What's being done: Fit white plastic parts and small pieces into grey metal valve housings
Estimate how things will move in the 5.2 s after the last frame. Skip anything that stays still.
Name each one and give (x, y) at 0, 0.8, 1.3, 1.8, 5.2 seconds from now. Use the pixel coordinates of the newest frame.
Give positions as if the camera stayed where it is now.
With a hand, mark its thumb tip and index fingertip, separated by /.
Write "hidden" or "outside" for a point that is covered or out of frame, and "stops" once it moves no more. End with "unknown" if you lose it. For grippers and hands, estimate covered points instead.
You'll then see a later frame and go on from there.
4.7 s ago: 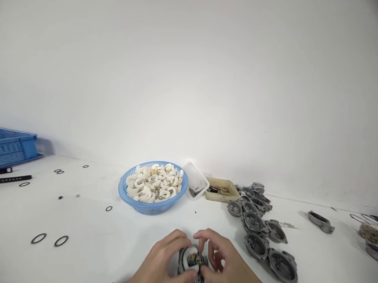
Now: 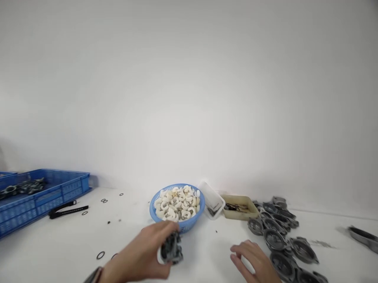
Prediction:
grey metal valve housing: (171, 248) (195, 263) (200, 264) (200, 275) (202, 271)
white plastic float: hidden hidden (171, 214) (192, 223) (199, 267)
left hand: (162, 261)/(179, 232) outside/(207, 251) outside/(208, 251) outside/(206, 253) (199, 275)/(206, 261)
right hand: (231, 255)/(231, 255) (215, 234)/(213, 232) (173, 212)/(175, 216) (190, 217)/(189, 216) (204, 200)/(206, 200)

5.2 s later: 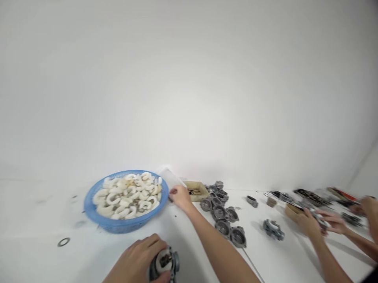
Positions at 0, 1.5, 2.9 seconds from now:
left hand: (162, 271)/(169, 252) (162, 276)/(167, 260) (162, 274)/(168, 259)
right hand: (167, 188)/(168, 188) (170, 244)/(170, 244) (175, 268)/(172, 254)

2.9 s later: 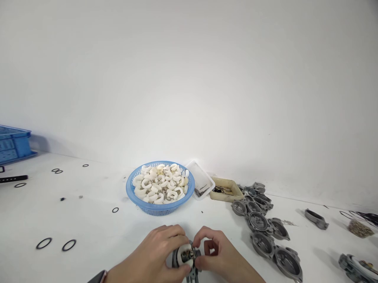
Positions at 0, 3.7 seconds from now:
left hand: (184, 266)/(191, 253) (179, 252)/(182, 249)
right hand: (197, 265)/(195, 249) (303, 233)/(292, 224)

